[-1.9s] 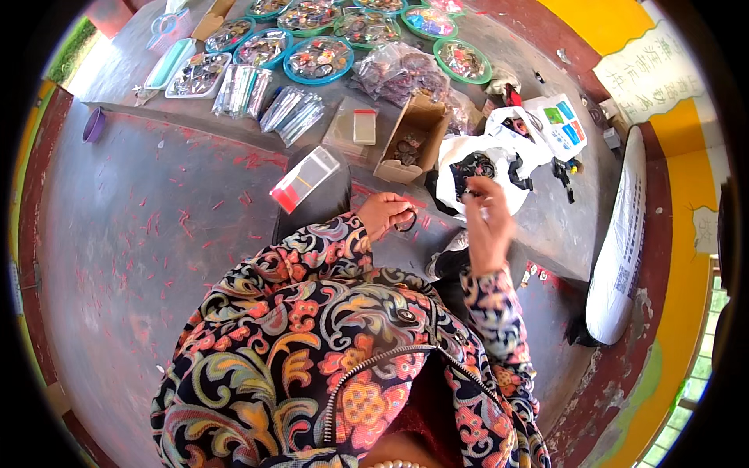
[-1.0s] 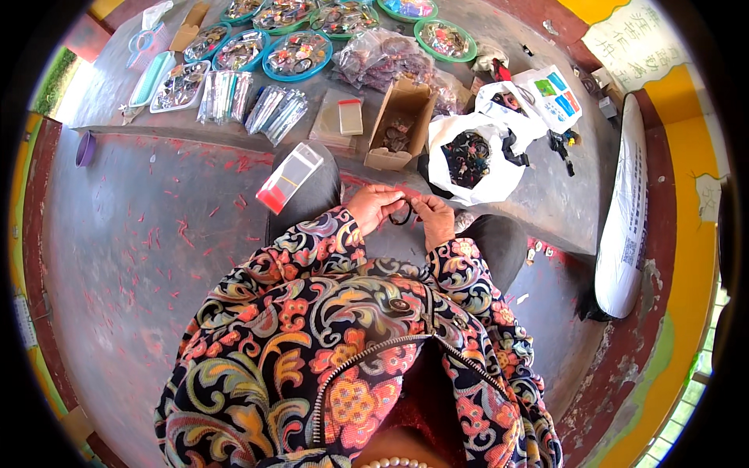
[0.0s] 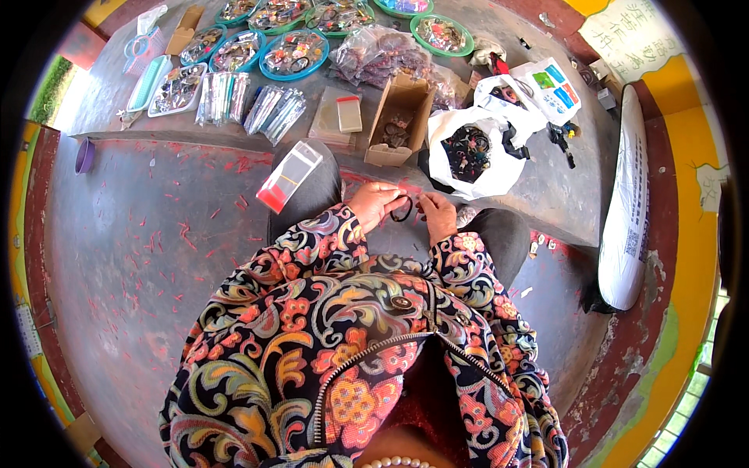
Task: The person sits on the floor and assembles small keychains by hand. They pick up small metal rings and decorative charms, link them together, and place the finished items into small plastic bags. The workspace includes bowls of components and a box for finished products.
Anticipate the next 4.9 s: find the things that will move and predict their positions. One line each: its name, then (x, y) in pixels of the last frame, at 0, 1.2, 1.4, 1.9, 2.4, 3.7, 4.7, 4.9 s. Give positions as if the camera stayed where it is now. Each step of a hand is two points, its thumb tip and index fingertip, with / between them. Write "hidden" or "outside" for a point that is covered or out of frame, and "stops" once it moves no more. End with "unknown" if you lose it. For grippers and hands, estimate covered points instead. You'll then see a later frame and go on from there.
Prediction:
black hair tie: (400, 209) (399, 220) (399, 220) hidden hidden hidden (392, 231) (391, 234)
small clear plastic bag: (403, 208) (402, 219) (402, 219) hidden hidden hidden (394, 229) (394, 233)
left hand: (396, 190)/(403, 190) (405, 210)/(408, 210) (404, 210)/(408, 208) (406, 215)/(410, 210) (407, 213)/(409, 209) (406, 205)/(411, 202) (387, 213)/(398, 215) (386, 217)/(398, 220)
right hand: (423, 195)/(419, 198) (413, 207)/(413, 203) (412, 208)/(413, 205) (413, 209)/(415, 205) (414, 207)/(414, 204) (412, 206)/(415, 205) (549, 279)/(547, 276) (557, 289)/(555, 287)

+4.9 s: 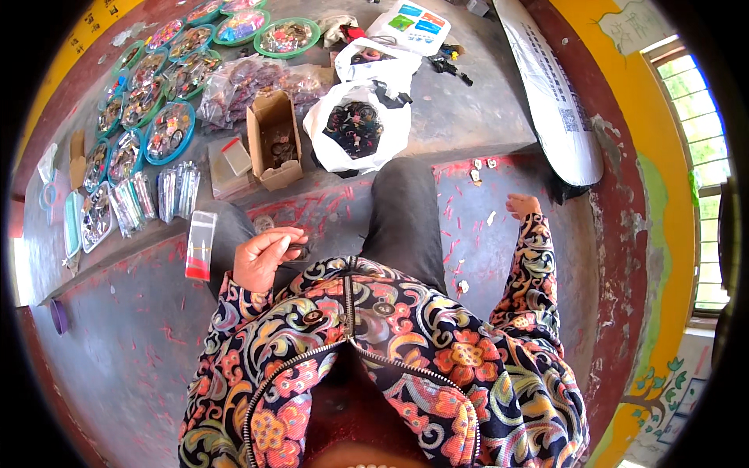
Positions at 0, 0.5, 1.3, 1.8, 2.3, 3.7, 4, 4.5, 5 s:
black hair tie: (297, 250) (289, 233) (302, 233) (306, 244) (309, 247) (303, 237) (306, 240) (306, 239) (302, 247)
small clear plastic bag: (298, 248) (290, 232) (301, 229) (305, 240) (307, 244) (303, 236) (305, 238) (305, 238) (302, 244)
left hand: (283, 239)/(296, 235) (270, 215)/(283, 206) (282, 223)/(287, 213) (288, 229)/(295, 225) (289, 230)/(300, 227) (288, 224)/(296, 219) (287, 225)/(297, 221) (288, 223)/(296, 216) (294, 230)/(300, 231)
right hand: (509, 201)/(507, 199) (373, 184)/(363, 177) (308, 216)/(305, 213) (308, 225)/(305, 222) (313, 227)/(303, 221) (304, 220)/(301, 216) (308, 222)/(307, 221) (314, 217)/(314, 218) (308, 223)/(306, 226)

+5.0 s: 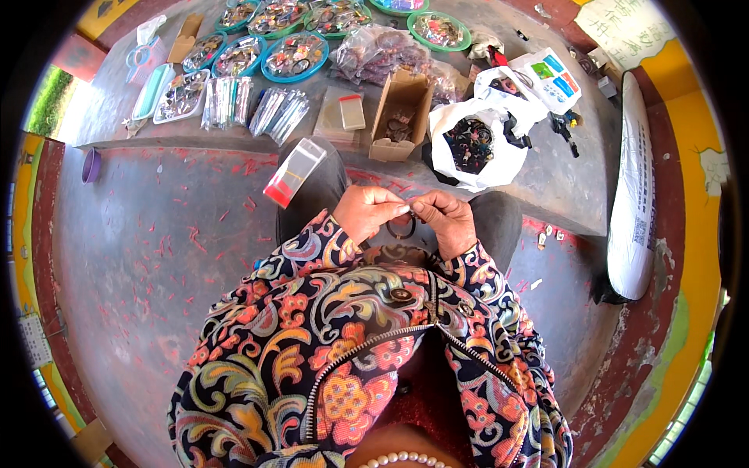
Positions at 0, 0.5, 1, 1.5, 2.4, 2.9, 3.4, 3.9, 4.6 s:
black hair tie: (401, 225) (409, 216) (405, 210) (414, 206) (406, 199) hidden hidden hidden hidden
small clear plastic bag: (403, 222) (409, 215) (407, 209) (414, 205) (406, 198) hidden hidden hidden hidden
banded stack of red-edged plastic bags: (295, 173) (295, 173) (295, 173) (295, 173) (295, 173) (295, 173) (303, 166) (347, 199) (327, 221)
left hand: (403, 206)/(405, 210) (401, 204)/(408, 190) (398, 193)/(400, 204) (401, 198)/(400, 200) (363, 209)/(366, 211) (311, 191)/(315, 187) (301, 177)/(282, 166) (345, 211)/(339, 204) (328, 237)/(328, 223)
right hand: (418, 207)/(415, 209) (429, 195)/(426, 201) (445, 185)/(441, 192) (435, 190)/(433, 191) (430, 189)/(431, 196) (422, 150)/(414, 157) (419, 194)/(411, 202) (395, 187)/(390, 186) (403, 182)/(405, 184)

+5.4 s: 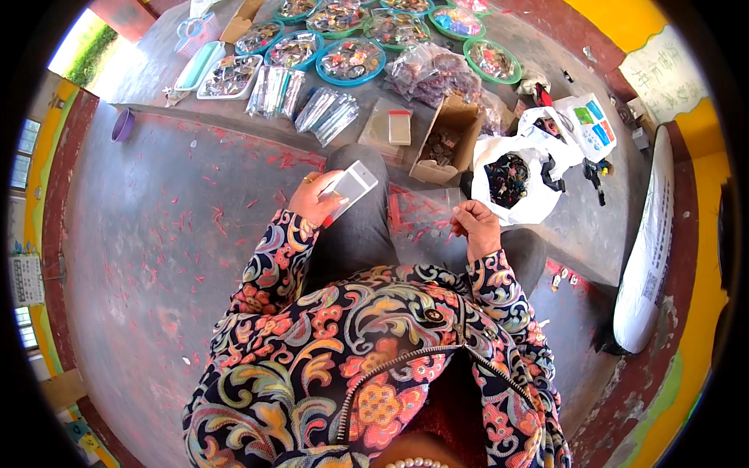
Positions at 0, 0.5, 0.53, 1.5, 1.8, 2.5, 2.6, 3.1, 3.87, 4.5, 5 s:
clear plastic bag with red strip: (421, 206) (428, 185) (427, 187) (431, 213) (430, 233) (435, 240) (435, 241) (434, 239) (438, 226) (433, 231) (431, 235)
left hand: (341, 202)/(337, 172) (404, 215)/(410, 201) (407, 212)/(414, 200) (426, 216)/(431, 216) (431, 226)/(434, 228) (430, 230)/(435, 226) (430, 230)/(435, 227) (428, 226)/(436, 227) (427, 227)/(426, 228) (429, 240)/(424, 235) (427, 246)/(430, 241)
right hand: (457, 208)/(457, 211) (453, 207)/(454, 208) (452, 208)/(452, 209) (444, 230)/(435, 219) (446, 233)/(442, 230) (444, 237)/(444, 234) (444, 238)/(443, 235) (442, 241)/(445, 240) (455, 230)/(460, 216) (446, 239)/(445, 233) (447, 236)/(445, 229)

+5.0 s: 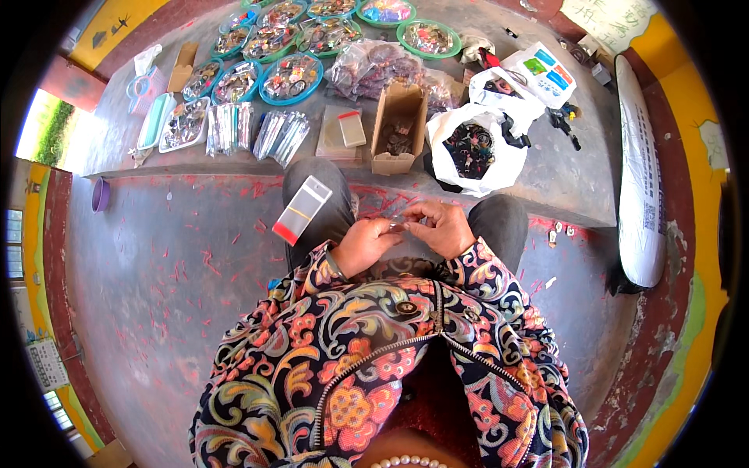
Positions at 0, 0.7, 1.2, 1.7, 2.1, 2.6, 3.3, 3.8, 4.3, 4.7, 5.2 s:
clear plastic bag with red strip: (398, 227) (398, 231) (396, 234) (395, 232) (404, 210) (390, 214) (397, 220) (398, 226) (400, 228) stops
beige hair tie with bow: hidden hidden hidden hidden hidden hidden hidden hidden (456, 177) (470, 153) (479, 147)
dark hair tie with black charm: hidden hidden hidden hidden hidden hidden hidden hidden hidden (446, 172) (449, 192)
left hand: (398, 239)/(401, 233) (405, 247)/(408, 234) (396, 249)/(401, 226) (397, 242)/(399, 230) (400, 222)/(394, 205) (391, 212)/(396, 206) (390, 216)/(392, 213) (394, 222)/(396, 220) (395, 224)/(397, 222) stops
right hand: (412, 224)/(409, 218) (408, 237)/(406, 233) (409, 238)/(402, 234) (412, 238)/(404, 233) (425, 214)/(423, 202) (404, 237)/(391, 212) (474, 153)/(467, 151) (458, 185)/(459, 183) (459, 172)/(461, 173) (488, 153)/(480, 158) (483, 146)/(479, 150)

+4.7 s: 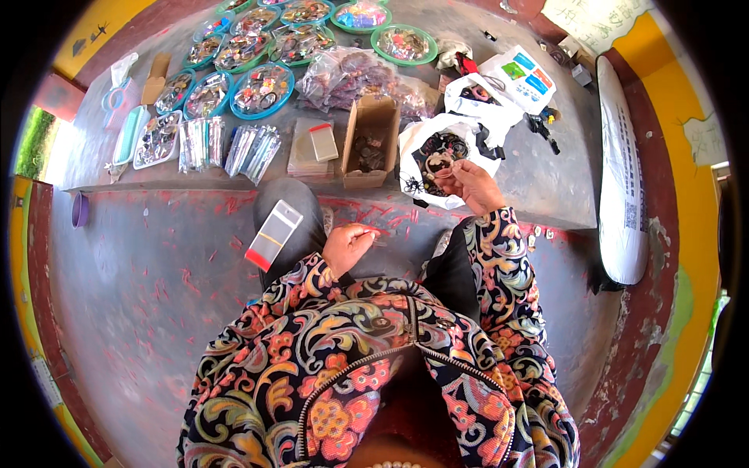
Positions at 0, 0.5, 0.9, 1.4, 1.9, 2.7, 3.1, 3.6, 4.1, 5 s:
clear plastic bag with red strip: (376, 239) (373, 240) (375, 238) (372, 234) (366, 213) (351, 216) (348, 216) (345, 216) (364, 235) (368, 235)
beige hair tie with bow: (439, 165) (449, 157) (460, 161) (451, 162) (393, 201) (370, 201) (363, 199) (364, 208) (380, 230) (405, 222)
dark hair tie with black charm: (414, 185) (420, 203) (422, 201) (420, 201) (399, 233) (373, 234) (383, 223) (449, 157) hidden hidden
left hand: (369, 237)/(374, 236) (368, 238)/(371, 236) (370, 233)/(374, 230) (367, 233)/(373, 231) (356, 206)/(373, 200) (351, 211)/(364, 208) (343, 211)/(356, 206) (331, 212)/(346, 207) (352, 232)/(369, 233) (363, 230)/(374, 233)
right hand: (456, 165)/(448, 170) (453, 155)/(450, 159) (465, 157)/(463, 160) (470, 153)/(460, 153) (408, 185)/(399, 191) (395, 210)/(390, 197) (407, 203)/(402, 201) (447, 161)/(446, 144) (382, 237)/(376, 219) (403, 219)/(402, 221)

